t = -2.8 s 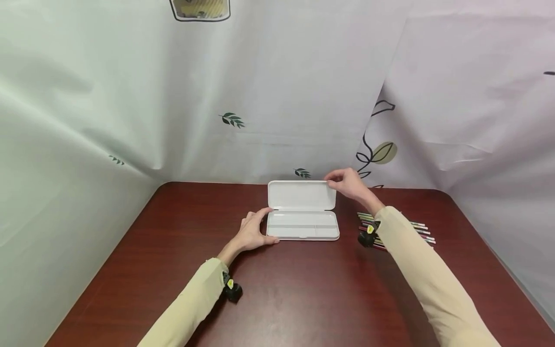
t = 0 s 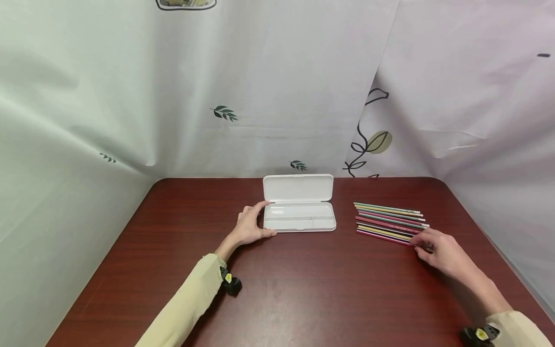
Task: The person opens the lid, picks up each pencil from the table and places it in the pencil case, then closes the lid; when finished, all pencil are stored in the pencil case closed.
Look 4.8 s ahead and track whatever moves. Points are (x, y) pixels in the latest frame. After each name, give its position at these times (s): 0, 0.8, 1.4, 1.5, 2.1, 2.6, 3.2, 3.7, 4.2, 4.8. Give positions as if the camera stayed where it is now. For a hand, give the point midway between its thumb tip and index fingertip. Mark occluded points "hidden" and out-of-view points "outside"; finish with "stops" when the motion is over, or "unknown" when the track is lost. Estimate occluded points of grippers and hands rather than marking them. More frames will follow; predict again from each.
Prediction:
red pencil: (391, 240) (390, 239) (335, 216) (327, 213) (301, 211) (296, 213) stops
right hand: (415, 250) (413, 249) (355, 220) (347, 217) (319, 212) (314, 213) (328, 205) (392, 233) (418, 245) (418, 247)

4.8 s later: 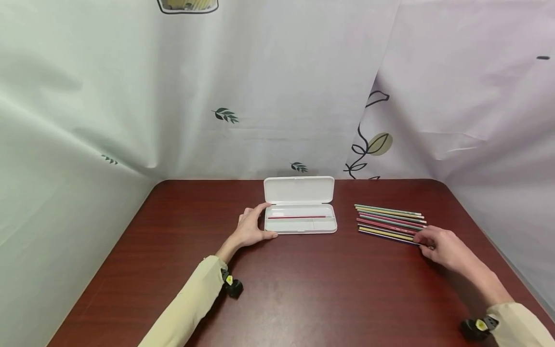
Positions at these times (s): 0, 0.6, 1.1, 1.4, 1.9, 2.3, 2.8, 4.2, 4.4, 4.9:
dark blue pencil: (393, 239) (393, 240) (381, 231) (360, 224) (341, 218) (324, 214) (308, 214) (298, 216) stops
right hand: (419, 249) (419, 250) (406, 240) (385, 232) (363, 223) (345, 217) (329, 215) (366, 221) (393, 232) (421, 244)

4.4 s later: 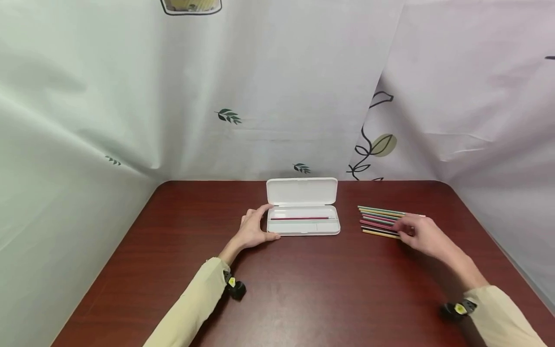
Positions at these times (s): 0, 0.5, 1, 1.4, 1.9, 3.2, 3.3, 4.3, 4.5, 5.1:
yellow pencil: (395, 237) (395, 237) (399, 238) (399, 239) (399, 239) (361, 221) (356, 220) (314, 215) (310, 215) (302, 217)
right hand: (397, 235) (426, 247) (427, 248) (428, 249) (428, 250) (385, 228) (381, 226) (339, 217) (335, 217) (325, 217)

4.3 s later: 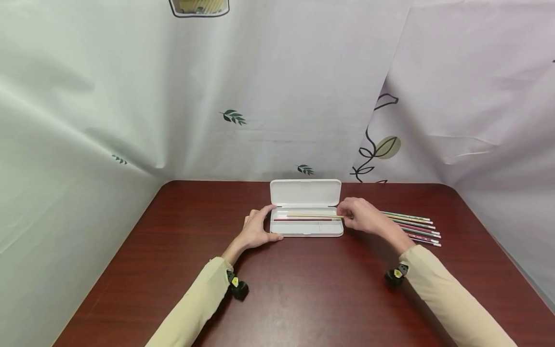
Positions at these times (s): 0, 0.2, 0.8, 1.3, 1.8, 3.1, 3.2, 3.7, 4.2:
yellow pencil: (317, 216) (314, 216) (306, 218) stops
right hand: (342, 219) (338, 218) (328, 219) (328, 217) (377, 223) (432, 248) (431, 248) (431, 249) (428, 245)

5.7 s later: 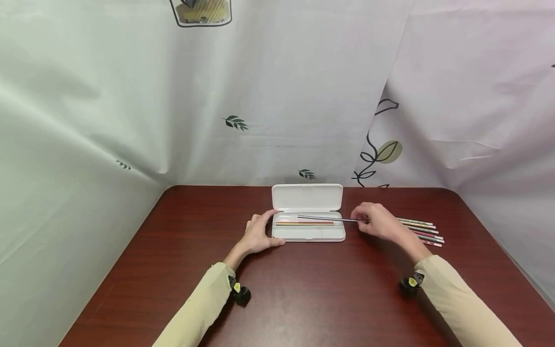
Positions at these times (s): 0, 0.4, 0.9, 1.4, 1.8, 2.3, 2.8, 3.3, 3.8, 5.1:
blue and silver striped pencil: (330, 219) (316, 219) (309, 221) stops
pinkish red striped pencil: (403, 238) (403, 238) (403, 238) (403, 238) (403, 238) (403, 238) (403, 238) (402, 236) (402, 237) (388, 227)
right hand: (356, 222) (343, 222) (334, 223) (330, 223) (340, 218) (393, 230) (424, 244) (431, 246) (429, 248) (414, 238)

